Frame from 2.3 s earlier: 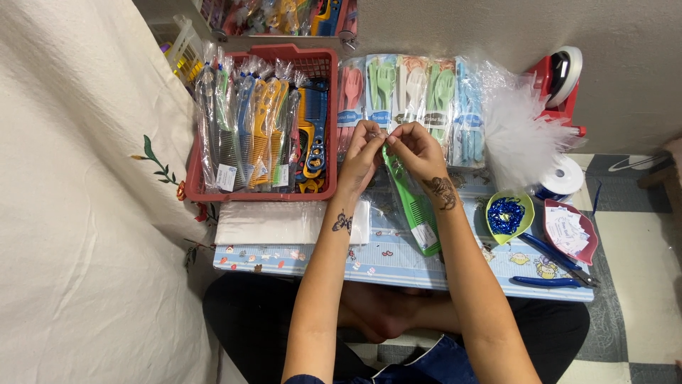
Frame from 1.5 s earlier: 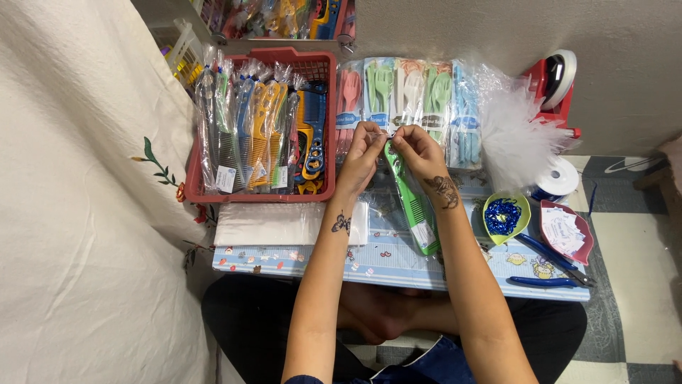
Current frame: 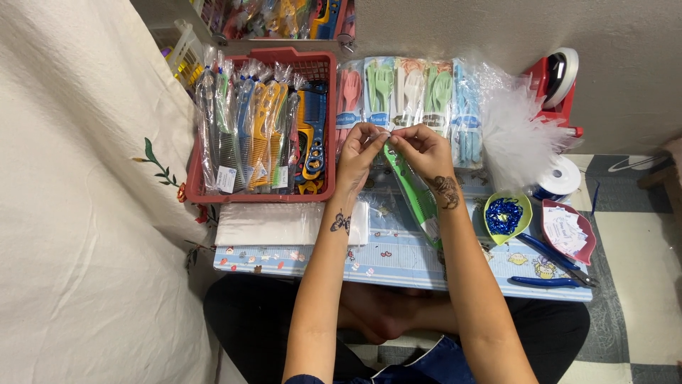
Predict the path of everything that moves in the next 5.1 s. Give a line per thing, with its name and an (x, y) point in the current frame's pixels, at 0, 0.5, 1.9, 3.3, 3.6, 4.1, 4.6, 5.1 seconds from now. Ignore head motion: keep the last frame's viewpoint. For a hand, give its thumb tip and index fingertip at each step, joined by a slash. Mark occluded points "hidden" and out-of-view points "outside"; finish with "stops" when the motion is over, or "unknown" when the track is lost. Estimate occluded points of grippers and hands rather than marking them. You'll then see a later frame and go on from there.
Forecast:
green comb in clear bag: (413, 194) (413, 195) (416, 194) (407, 194) (406, 189) (410, 177) (250, 106) (210, 123)
left hand: (384, 135)/(376, 132) (387, 139)/(378, 134) (391, 141)/(384, 132) (384, 136)/(380, 135) (380, 128)/(381, 126) (409, 148)/(406, 144) (227, 56)/(229, 48) (227, 116)/(207, 112)
right hand: (392, 141)/(396, 134) (391, 143)/(396, 138) (399, 135)/(399, 130) (396, 139)/(393, 137) (389, 144)/(390, 133) (432, 124)/(418, 120) (434, 123)/(418, 115) (428, 123)/(412, 117)

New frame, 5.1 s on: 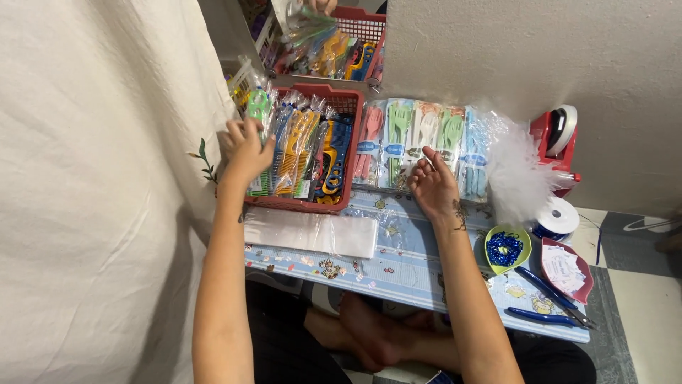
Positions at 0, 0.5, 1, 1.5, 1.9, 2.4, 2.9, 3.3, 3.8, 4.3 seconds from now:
clear plastic bag: hidden hidden hidden hidden hidden (484, 89) (401, 301) (330, 300) (281, 313) (280, 303)
left hand: (272, 135)/(257, 129) (288, 150)/(275, 124) (270, 180)/(265, 156) (271, 345)/(253, 329) (275, 334)/(257, 322) (293, 337)/(290, 327) (397, 288)/(410, 273) (369, 292)/(376, 273) (342, 355)/(340, 320) (335, 327)/(328, 292)
right hand: (439, 155)/(426, 150) (436, 155)/(423, 150) (440, 155)/(427, 150) (439, 113)/(431, 113) (491, 134)/(478, 113) (514, 63)/(519, 51) (425, 305)/(417, 300) (383, 294)/(375, 266) (339, 189)/(339, 183) (331, 192)/(330, 178)

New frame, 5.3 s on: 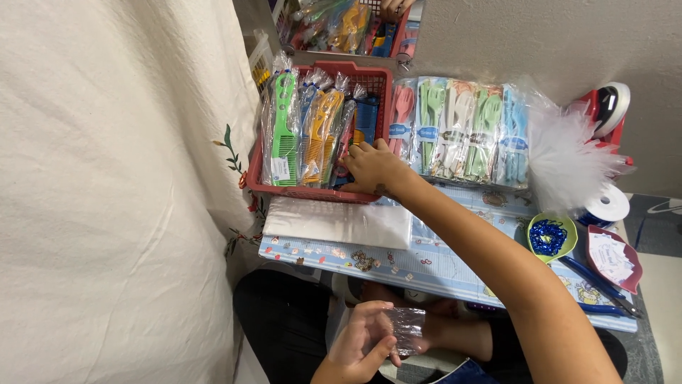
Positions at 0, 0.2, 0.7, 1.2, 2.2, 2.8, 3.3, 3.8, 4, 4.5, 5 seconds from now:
red comb: (345, 144) (345, 144) (348, 138) (455, 204) (513, 247) (486, 254) (441, 250) (402, 269) (400, 276) (482, 302) (431, 277)
clear plastic bag: (342, 318) (343, 319) (345, 323) (348, 267) (350, 252) (349, 252) (392, 261) (404, 269) (402, 274) (475, 295) (430, 269)
left hand: (396, 343)/(392, 304) (398, 345)/(394, 305) (398, 347)/(396, 309) (392, 272)/(396, 264) (408, 253)/(400, 235) (405, 247)/(398, 231) (439, 268)/(438, 267) (442, 266)/(435, 267) (436, 264)/(442, 265) (467, 321)/(453, 265) (450, 258)/(445, 234)
right hand: (340, 190)/(345, 160) (350, 186)/(344, 161) (352, 185)/(348, 174) (490, 220)/(523, 225) (565, 265)/(584, 276) (536, 266)/(558, 278) (480, 255)/(499, 239) (437, 282)/(456, 267) (443, 280)/(449, 274) (495, 289)/(504, 282) (634, 260)/(638, 242)

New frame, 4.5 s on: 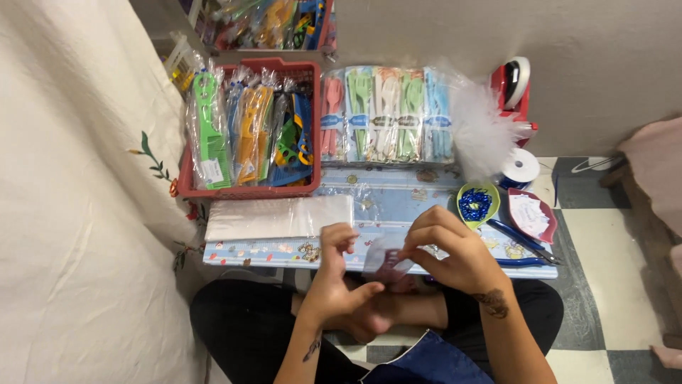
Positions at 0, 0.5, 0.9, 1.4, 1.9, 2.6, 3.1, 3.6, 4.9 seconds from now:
red comb: (391, 267) (364, 255) (366, 256) (360, 262) (360, 264) (359, 260) (370, 264) (370, 262) (365, 269)
clear plastic bag: (388, 262) (364, 248) (366, 249) (362, 254) (362, 256) (360, 251) (372, 257) (372, 255) (365, 265)
small white paper label: hidden hidden hidden (519, 179) (400, 195) (368, 219) (380, 301) (376, 300) (359, 307)
left hand: (384, 288)/(369, 239) (382, 235)/(375, 212) (386, 238)/(380, 213) (382, 238)/(380, 228) (384, 245)/(378, 227) (377, 235)/(371, 221) (369, 224)/(368, 221) (363, 220)/(359, 219) (375, 227)/(367, 227)
right hand: (407, 254)/(410, 245) (538, 209)/(540, 194) (537, 214)/(540, 191) (529, 195)/(523, 187) (408, 190)/(410, 196) (391, 207)/(390, 206) (389, 210)/(385, 187) (381, 222)/(381, 218) (377, 227)/(376, 223)

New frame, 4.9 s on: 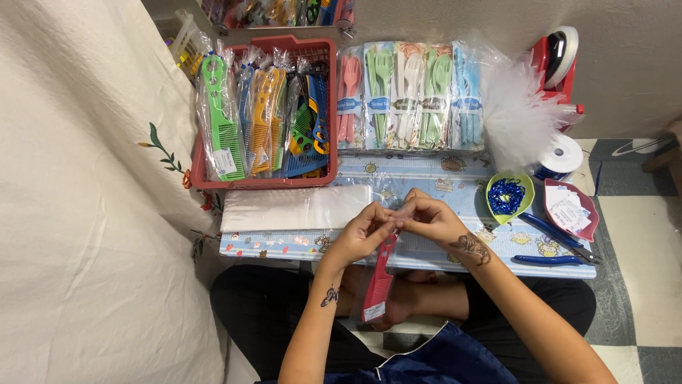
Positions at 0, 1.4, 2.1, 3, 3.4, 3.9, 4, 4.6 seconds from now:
red comb: (382, 271) (360, 266) (360, 267) (360, 272) (362, 274) (366, 268) (363, 269) (362, 272)
clear plastic bag: (382, 267) (362, 264) (362, 265) (363, 271) (366, 271) (369, 266) (367, 267) (364, 269)
small white paper label: (374, 311) (343, 304) (342, 306) (338, 304) (341, 307) stops
blue twist tie: hidden hidden hidden hidden (516, 191) (448, 216) (422, 214) (393, 210)
left hand: (393, 226)/(385, 227) (400, 236)/(390, 234) (402, 236)/(388, 235) (395, 247)/(387, 243) (397, 245)/(391, 242) (398, 241)/(390, 236) stops
right hand: (395, 227)/(395, 222) (404, 214)/(400, 211) (400, 229)/(396, 225) (527, 196)/(526, 183) (526, 197)/(526, 189) (458, 225)/(459, 220) (434, 224)/(432, 221) (402, 218)/(406, 228)

